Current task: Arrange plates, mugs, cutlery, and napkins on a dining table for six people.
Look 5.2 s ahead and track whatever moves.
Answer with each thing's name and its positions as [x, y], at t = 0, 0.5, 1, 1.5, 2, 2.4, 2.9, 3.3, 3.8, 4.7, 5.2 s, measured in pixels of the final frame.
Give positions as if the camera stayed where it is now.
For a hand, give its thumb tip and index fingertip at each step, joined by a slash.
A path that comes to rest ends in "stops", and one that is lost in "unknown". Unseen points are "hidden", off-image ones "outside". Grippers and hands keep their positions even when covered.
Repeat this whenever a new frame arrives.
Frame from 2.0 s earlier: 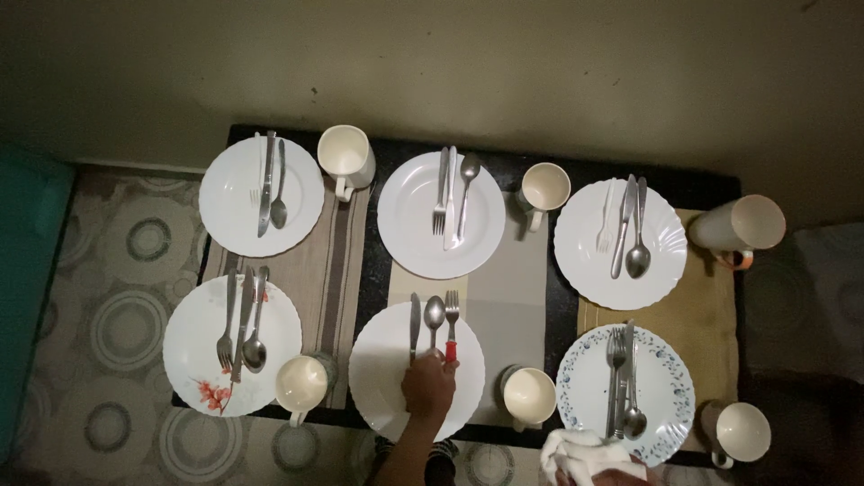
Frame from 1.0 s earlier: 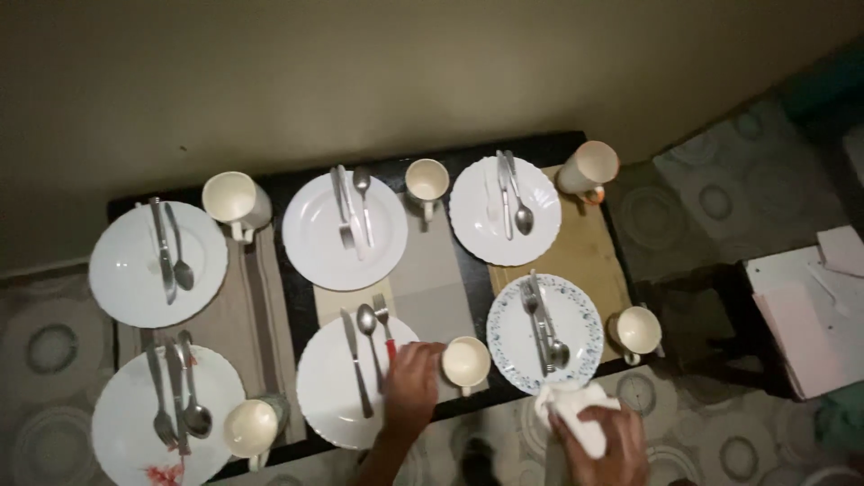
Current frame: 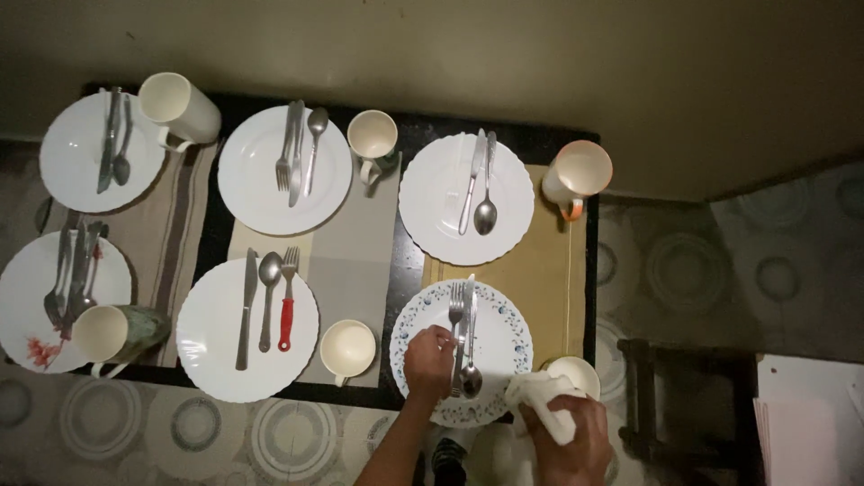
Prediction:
white cloth napkin: [544, 402] [560, 407] [560, 404] [572, 420] [575, 425] [565, 400] [551, 360] [548, 280] [517, 346] [639, 365] [559, 287]
steel spoon: [471, 351] [471, 351] [471, 351] [483, 337] [485, 337] [486, 335] [501, 346] [515, 366] [505, 390] [496, 329] [487, 318]
left hand: [453, 342]/[447, 339] [452, 339]/[449, 337] [466, 356]/[464, 357] [484, 348]/[478, 348] [483, 343]/[480, 341] [483, 341]/[475, 342] [497, 350]/[496, 352] [511, 378]/[509, 372] [516, 411]/[522, 406] [494, 335]/[491, 333] [482, 333]/[481, 325]
right hand: [524, 412]/[554, 406] [539, 409]/[569, 409] [539, 406]/[569, 406] [550, 421]/[584, 417] [554, 425]/[588, 419] [551, 406]/[583, 398] [537, 376]/[563, 360] [546, 303]/[546, 273] [511, 379]/[510, 345] [656, 342]/[728, 305] [562, 266]/[590, 233]

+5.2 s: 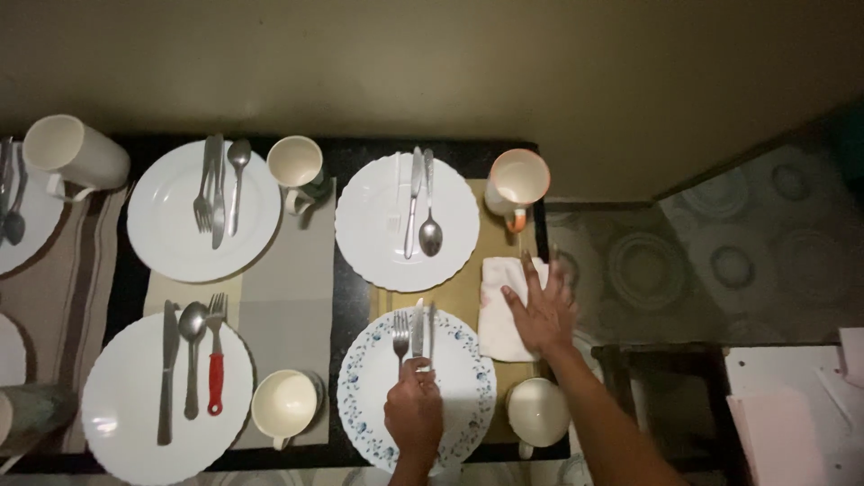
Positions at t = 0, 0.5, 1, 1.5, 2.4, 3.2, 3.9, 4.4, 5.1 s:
steel fork: [401, 362] [401, 362] [401, 362] [401, 362] [406, 359] [367, 362] stops
steel table knife: [417, 348] [414, 350] [413, 355] [426, 354] [441, 353] [406, 353] stops
steel spoon: [431, 358] [430, 359] [430, 363] [448, 366] [414, 359] stops
steel spoon: [193, 354] [193, 354] [193, 354] [193, 354] [193, 354] [193, 354] [216, 354] [199, 362] [195, 363]
red-handled fork: [216, 354] [216, 354] [216, 354] [216, 354] [216, 354] [216, 354] [224, 355] [207, 364] [173, 379]
left hand: [427, 375]/[425, 366] [427, 376]/[420, 370] [407, 371]/[404, 373] [427, 371]/[421, 377] [401, 373]/[397, 374] [169, 416]/[170, 409] [127, 371]/[120, 373] [122, 379]/[130, 382] [136, 380]/[139, 382]
right hand: [505, 289]/[530, 250] [484, 319]/[501, 293] [429, 372]/[438, 366] [449, 367]/[452, 370] [424, 357]/[429, 356] [264, 374]/[268, 365] [155, 369]/[169, 360] [156, 375]/[175, 368] [152, 391]/[175, 383]

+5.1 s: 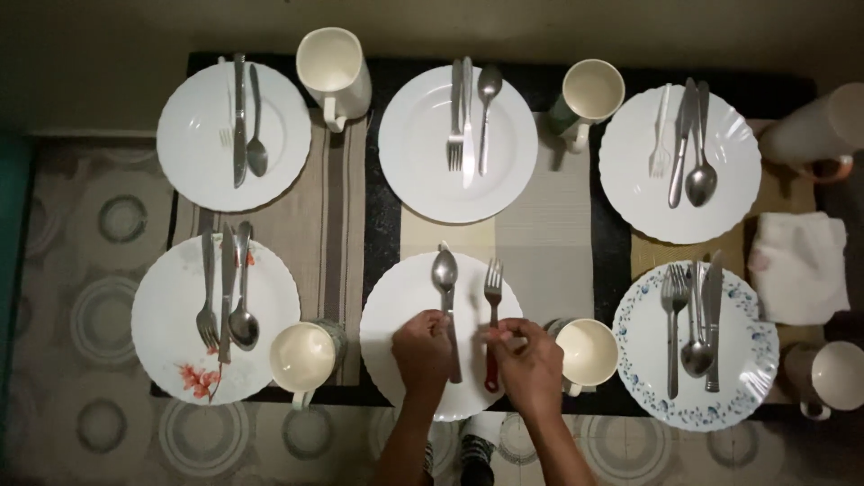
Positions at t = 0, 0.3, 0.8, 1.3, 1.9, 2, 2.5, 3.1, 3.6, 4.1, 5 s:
steel table knife: [450, 313] [468, 305] [474, 297] [471, 297] [467, 304] [467, 305] [464, 301] [461, 302] [459, 299] [457, 300] [433, 314]
steel spoon: [444, 301] [457, 295] [428, 303] [428, 300] [426, 293] [426, 294] [413, 301] stops
red-handled fork: [493, 324] [495, 334] [446, 313] [437, 306] stops
left hand: [442, 318]/[440, 319] [460, 311]/[457, 312] [429, 321]/[425, 322] [426, 317]/[420, 317] [426, 318]/[416, 314] [426, 319]/[416, 313] [423, 321]/[415, 314] [422, 322]/[415, 317] [421, 321]/[415, 319] [421, 322]/[416, 319] [394, 339]/[396, 339]
right hand: [489, 335]/[500, 329] [493, 345]/[498, 340] [448, 315]/[451, 317] [455, 314]/[463, 308] [460, 327]/[476, 326] [460, 328]/[476, 328] [455, 327]/[471, 330] [452, 326]/[468, 325] [449, 324]/[465, 327] [448, 324]/[460, 331] [424, 329]/[432, 336]

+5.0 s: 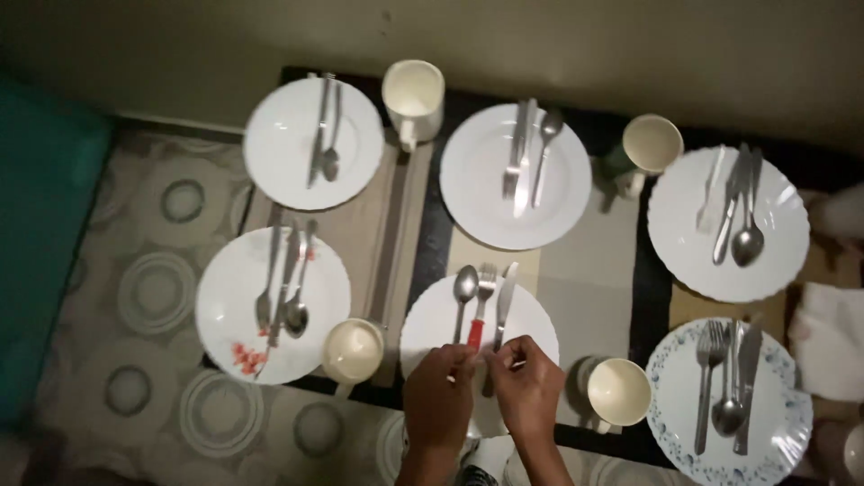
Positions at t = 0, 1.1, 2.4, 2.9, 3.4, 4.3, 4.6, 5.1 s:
steel fork: [269, 278] [298, 286] [298, 297] [292, 295] [297, 290] [293, 311] [296, 308] [308, 316]
steel table knife: [283, 283] [283, 283] [302, 305] [333, 315] [337, 313] [357, 311] stops
steel spoon: [300, 283] [319, 288] [279, 286] [273, 283] [269, 276] [245, 275] stops
left hand: [470, 351]/[469, 351] [280, 294]/[275, 298] [269, 293]/[272, 293] [300, 302]/[303, 302] [286, 288]/[290, 290] [270, 288]/[267, 288] [273, 286]/[270, 286] [284, 294]/[286, 294]
right hand: [494, 346]/[501, 353] [307, 293]/[318, 289] [297, 306]/[310, 306] [298, 327]/[312, 319] [298, 320]/[308, 320] [282, 311]/[288, 307] [283, 314]/[289, 313] [289, 319]/[293, 320]

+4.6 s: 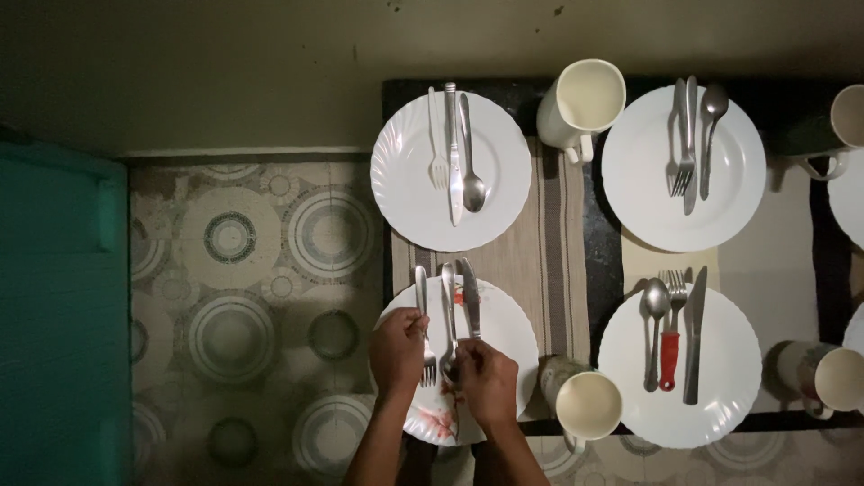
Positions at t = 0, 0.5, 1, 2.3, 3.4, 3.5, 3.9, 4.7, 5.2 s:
steel fork: [424, 327] [430, 330] [441, 323] [449, 321] [470, 307] stops
steel spoon: [450, 329] [452, 331] [436, 329] [453, 301] stops
steel knife with ridged handle: [454, 154] [454, 154] [454, 154] [454, 154] [454, 154] [454, 154] [454, 154] [477, 141] [478, 149]
steel spoon: [470, 161] [470, 161] [470, 161] [470, 161] [470, 161] [470, 161] [470, 161] [470, 161] [487, 145]
left hand: [425, 318]/[418, 317] [428, 321]/[426, 319] [442, 314]/[438, 309] [450, 317]/[446, 314] [446, 261]/[447, 257] [454, 233]/[454, 227] [486, 158]/[488, 145] [471, 123]/[456, 116] [466, 125]/[459, 128]
right hand: [460, 351]/[459, 347] [461, 354]/[457, 351] [456, 355]/[450, 341] [459, 343]/[458, 338] [508, 287]/[512, 271] [535, 247]/[539, 232] [564, 162]/[563, 152] [508, 108]/[507, 105] [491, 118]/[497, 116]

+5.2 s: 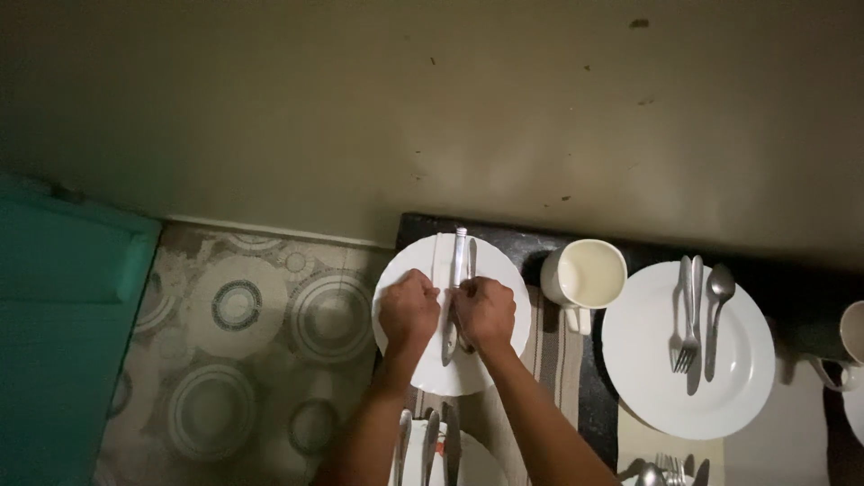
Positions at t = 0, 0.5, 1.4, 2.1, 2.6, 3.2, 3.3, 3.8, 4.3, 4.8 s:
steel knife with ridged handle: [455, 294] [487, 299] [486, 274] [482, 293] [484, 277] [480, 275] [476, 275] [492, 274] stops
steel spoon: [471, 281] [473, 301] [456, 299] [460, 280] [460, 280] [455, 281] [455, 281] [474, 288] stops
left hand: [434, 291]/[428, 292] [458, 299]/[458, 295] [461, 280]/[462, 293] [483, 319]/[486, 311] [475, 306]/[477, 293] [466, 308]/[470, 302] [466, 309]/[470, 305] [476, 316]/[477, 307] outside outside
right hand: [457, 291]/[465, 288] [486, 293]/[492, 295] [495, 276]/[496, 272] [501, 305]/[509, 283] [485, 303]/[488, 290] [479, 300]/[483, 289] [479, 300]/[483, 288] [504, 319]/[507, 305] outside outside

